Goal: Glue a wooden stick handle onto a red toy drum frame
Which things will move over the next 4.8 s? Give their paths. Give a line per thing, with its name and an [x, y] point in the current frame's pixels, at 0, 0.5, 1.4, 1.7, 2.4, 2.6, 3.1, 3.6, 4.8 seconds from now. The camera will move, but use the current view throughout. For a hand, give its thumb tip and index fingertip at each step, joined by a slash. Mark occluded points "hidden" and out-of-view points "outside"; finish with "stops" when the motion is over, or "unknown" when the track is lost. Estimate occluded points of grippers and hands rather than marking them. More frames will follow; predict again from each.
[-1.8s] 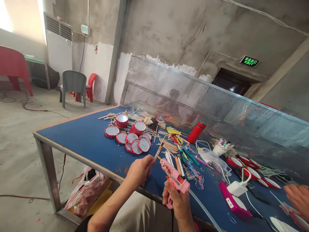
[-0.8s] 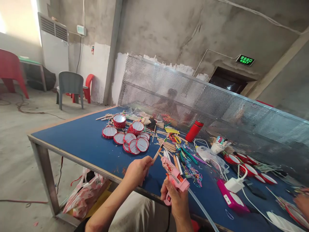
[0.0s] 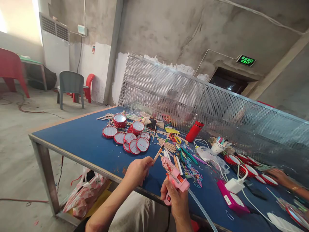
wooden stick with green tip: [159, 151] [159, 150] [157, 149] [156, 149] [155, 148] [154, 148] [154, 148] [155, 147] [158, 150]
left hand: [150, 162]/[152, 169] [149, 162]/[152, 168] [150, 161]/[151, 167] [150, 160]/[150, 167] [150, 158]/[152, 163] [150, 158]/[152, 162] [150, 157]/[151, 162] [150, 157]/[151, 162] [151, 161]/[152, 166]

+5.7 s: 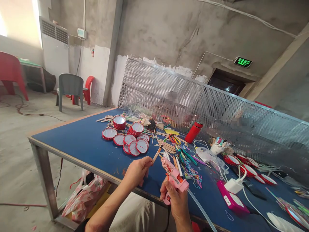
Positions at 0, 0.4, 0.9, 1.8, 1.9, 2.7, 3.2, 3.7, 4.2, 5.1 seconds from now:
right hand: [165, 178]/[164, 189] [164, 179]/[164, 190] [164, 180]/[163, 191] [163, 179]/[163, 190] [163, 179]/[163, 191] [160, 180]/[163, 190] [160, 181]/[162, 190] [159, 181]/[162, 191] [158, 181]/[162, 191] [164, 183]/[163, 197]

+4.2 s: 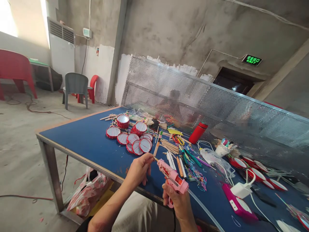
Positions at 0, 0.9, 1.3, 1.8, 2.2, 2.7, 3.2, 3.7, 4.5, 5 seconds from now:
pink hot glue gun: [173, 178] [177, 179] [186, 180] [202, 179] [209, 178] stops
wooden stick with green tip: [156, 149] [157, 149] [157, 154] [157, 156] [157, 157] [158, 155] [156, 155] [155, 151] [161, 165] [158, 168]
left hand: [154, 158]/[155, 163] [154, 159]/[154, 164] [155, 161]/[154, 167] [157, 164]/[155, 169] [156, 164]/[155, 171] [156, 164]/[155, 170] [156, 163]/[155, 170] [155, 162]/[154, 169] stops
right hand: [162, 182]/[166, 193] [168, 184]/[167, 198] [174, 181]/[172, 189] unknown

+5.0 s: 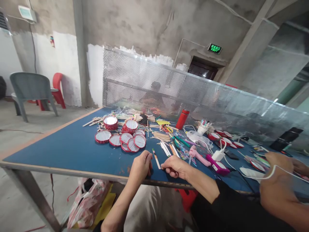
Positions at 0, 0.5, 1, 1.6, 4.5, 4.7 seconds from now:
left hand: [151, 155]/[152, 161] [148, 158]/[149, 165] [151, 181]/[155, 171] [152, 179]/[152, 172] unknown
right hand: [159, 165]/[159, 167] [158, 165]/[160, 171] [163, 169]/[158, 172] [162, 170]/[158, 175] [160, 133]/[161, 131] [148, 139]/[149, 133]

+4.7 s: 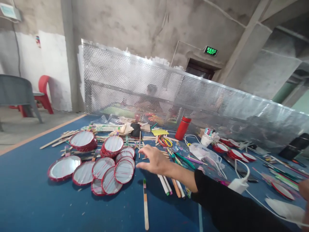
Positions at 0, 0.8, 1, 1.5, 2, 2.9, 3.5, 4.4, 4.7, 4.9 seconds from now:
red toy drum frame: [124, 171] [137, 182] [139, 192] [128, 210] [144, 231] [149, 225] [148, 221] stops
right hand: [138, 165]/[140, 153] [129, 199]/[131, 166] [128, 212]/[135, 176] outside/[132, 184] outside/[148, 204] outside/[150, 209] outside/[147, 204] outside/[147, 210] outside/[148, 210] outside/[149, 209]

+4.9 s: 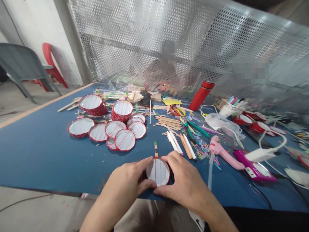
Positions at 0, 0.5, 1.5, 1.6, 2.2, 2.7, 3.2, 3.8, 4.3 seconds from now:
left hand: [150, 178]/[154, 159] [149, 177]/[153, 160] [147, 179]/[149, 163] [147, 179]/[149, 164] [147, 178]/[148, 161] [151, 179]/[151, 159] stops
right hand: [156, 188]/[159, 164] [150, 193]/[163, 154] [134, 218]/[151, 161] [132, 214]/[151, 159] [133, 208]/[150, 155] [156, 186]/[168, 153] [155, 188]/[161, 158] [154, 183]/[161, 158] [155, 182]/[161, 158]

